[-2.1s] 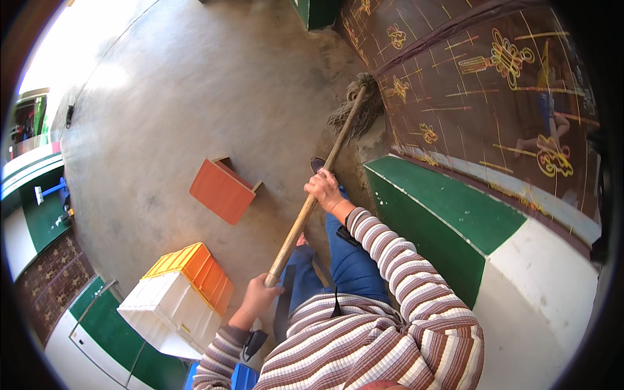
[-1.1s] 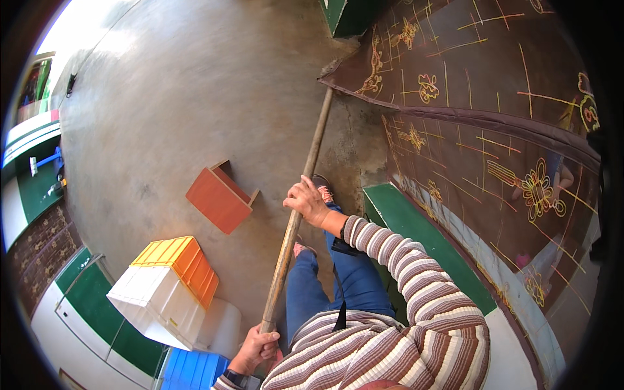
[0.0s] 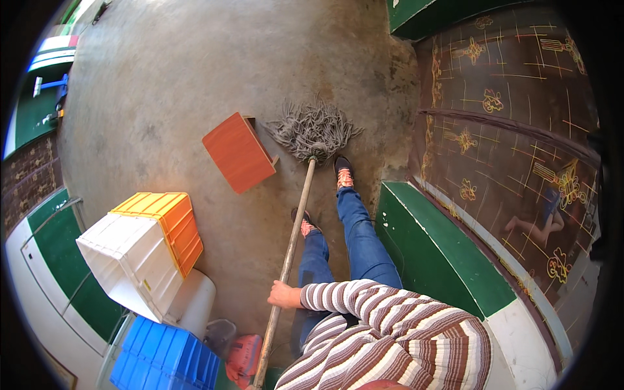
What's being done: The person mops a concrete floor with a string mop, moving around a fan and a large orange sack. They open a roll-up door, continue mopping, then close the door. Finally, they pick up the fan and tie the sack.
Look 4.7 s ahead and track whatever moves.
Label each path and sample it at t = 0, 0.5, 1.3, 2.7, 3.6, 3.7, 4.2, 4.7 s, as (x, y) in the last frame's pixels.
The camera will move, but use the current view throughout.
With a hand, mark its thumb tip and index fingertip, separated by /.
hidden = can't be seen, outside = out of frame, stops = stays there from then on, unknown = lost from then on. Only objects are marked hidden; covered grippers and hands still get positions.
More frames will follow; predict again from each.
string mop with wooden handle: (303, 200) (369, 114) (424, 187) outside (279, 14) outside outside (290, 31)
left hand: outside (281, 267)/(271, 262) (220, 201)/(236, 249) (347, 15)/(332, 21) (306, 182)/(287, 184) (331, 110)/(311, 110) (310, 13)/(302, 15) (338, 271)/(325, 290)
right hand: (285, 308)/(280, 302) (335, 149)/(337, 150) (356, 178)/(360, 180) outside/(344, 6) (270, 61)/(283, 68) (273, 38)/(289, 41) outside (284, 101)/(291, 106)

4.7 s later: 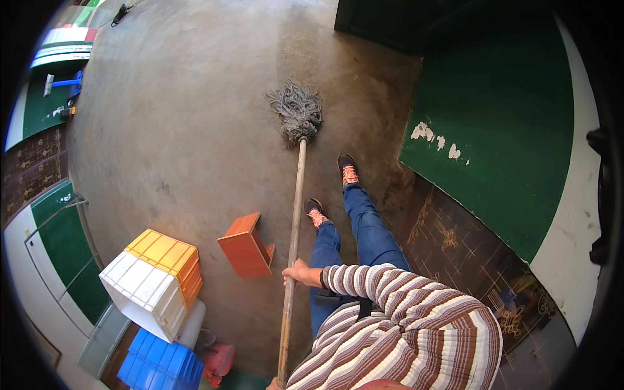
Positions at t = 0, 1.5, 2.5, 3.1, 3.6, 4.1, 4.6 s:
string mop with wooden handle: (298, 195) (407, 160) (435, 177) (432, 180) (445, 173) (449, 162) (446, 146)
left hand: (291, 383)/(287, 383) (596, 203)/(544, 187) unknown
right hand: (283, 272)/(287, 270) (420, 162)/(418, 164) (443, 182)/(441, 183) (437, 192)/(435, 192) (456, 173)/(453, 170) (448, 157)/(450, 160) (441, 146)/(442, 146)

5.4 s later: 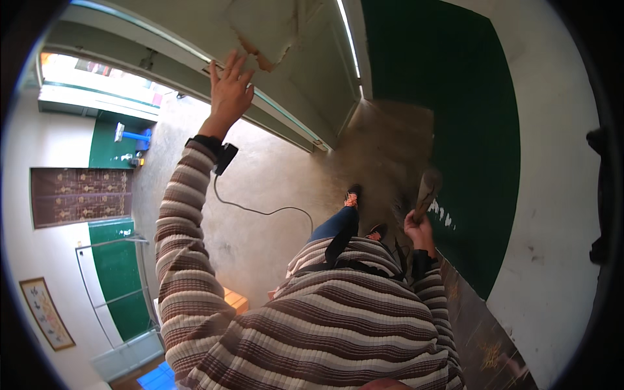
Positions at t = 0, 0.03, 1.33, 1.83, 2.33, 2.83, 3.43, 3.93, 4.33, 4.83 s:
string mop with wooden handle: (422, 203) (422, 204) (389, 162) (372, 111) (328, 143) (342, 214) (373, 218) (325, 243) (275, 248) (279, 244)
green folding door: (249, 63) (249, 64) (300, 119) stops
left hand: (247, 84)/(252, 71) (247, 84)/(251, 71) (382, 133)/(366, 132) (332, 94)/(322, 118) (228, 202)/(240, 222) (255, 302)/(262, 306) (346, 261)/(341, 265) (274, 358)/(271, 357) (291, 343)/(290, 344) (297, 348)/(293, 349)
right hand: (420, 210)/(419, 209) (419, 209)/(418, 208) (396, 171)/(396, 176) (384, 118)/(384, 120) (316, 164)/(316, 167) (323, 233)/(326, 233) (389, 189)/(386, 196) (307, 280)/(312, 284) (277, 271)/(283, 271) (284, 270)/(286, 271)

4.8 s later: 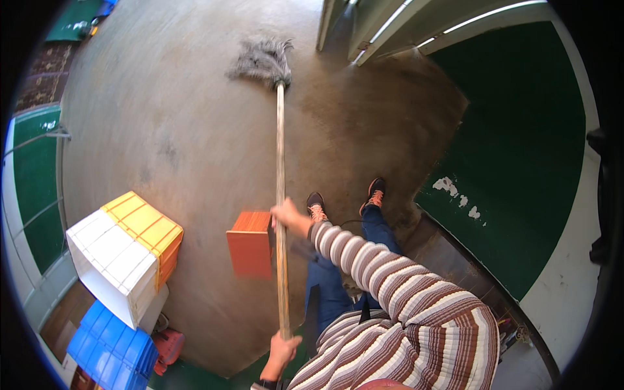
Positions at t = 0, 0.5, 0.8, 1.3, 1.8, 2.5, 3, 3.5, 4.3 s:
string mop with wooden handle: (281, 171) (344, 182) (407, 152) (443, 157) (343, 199) (398, 227) (406, 235) (402, 237) (393, 230)
green folding door: (385, 27) (385, 27) (385, 27) (385, 27) (385, 27) (385, 27) (385, 27) outside hidden
left hand: (301, 338)/(293, 339) (259, 347)/(254, 341) (339, 263)/(337, 250) (370, 223)/(380, 201) (154, 285)/(155, 269) (428, 250)/(432, 235) outside unknown
right hand: (273, 211)/(275, 212) (305, 232)/(308, 235) (380, 159)/(382, 163) (407, 146)/(406, 151) (275, 196)/(275, 198) (366, 207)/(370, 204) (408, 235)/(410, 231) (407, 242)/(409, 237) (401, 232)/(402, 233)

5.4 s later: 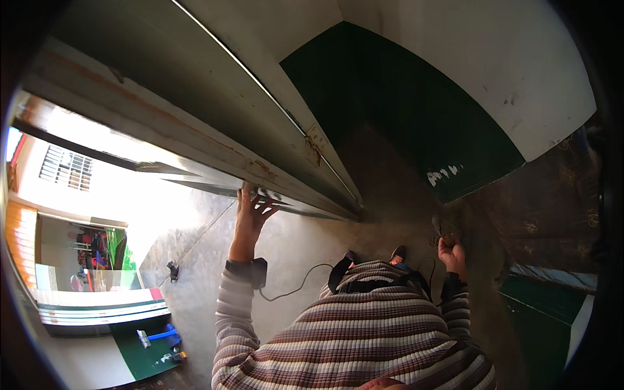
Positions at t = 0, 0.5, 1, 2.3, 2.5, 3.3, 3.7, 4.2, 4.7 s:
string mop with wooden handle: (448, 237) (443, 212) (449, 197) (462, 235) (462, 232) (459, 218) (454, 207) (428, 247) (346, 285)
green folding door: (200, 122) (185, 89) (199, 46) (244, 38) (240, 42) (274, 53) (304, 79) stops
left hand: (245, 188)/(252, 182) (260, 157)/(273, 160) (276, 101)/(294, 107) (292, 44)/(301, 53) (291, 41)/(301, 51) (326, 64)/(323, 75) (456, 171)/(457, 186) (422, 222)/(420, 243) (302, 297)/(307, 314)
right hand: (453, 233)/(452, 234) (454, 219)/(452, 217) (459, 212)/(456, 208) (464, 234)/(462, 232) (467, 228)/(465, 226) (463, 217)/(460, 214) (456, 214)/(452, 214) (429, 258)/(429, 246) (350, 274)/(346, 267)

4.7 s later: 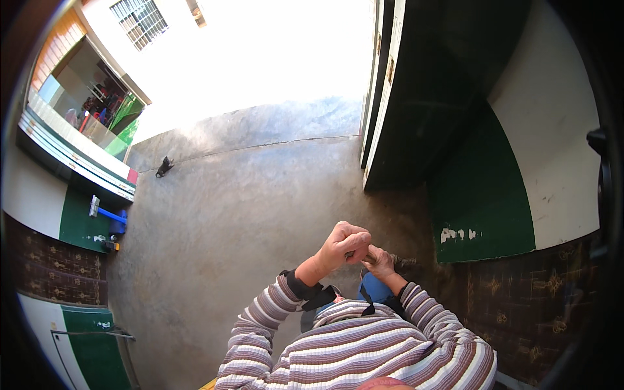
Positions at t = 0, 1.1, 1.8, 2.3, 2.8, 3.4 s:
string mop with wooden handle: (372, 259) (308, 186) (329, 315) (316, 283) (281, 197) (338, 271)
left hand: (367, 234)/(352, 256) (327, 239)/(326, 242) outside (393, 380)/(385, 383) (319, 256)/(312, 256) (407, 367)/(398, 370)
right hand: (362, 259)/(363, 251) (318, 209)/(314, 210) (368, 365)/(367, 365) (355, 327)/(352, 328) (294, 209)/(293, 210) (368, 315)/(366, 315)

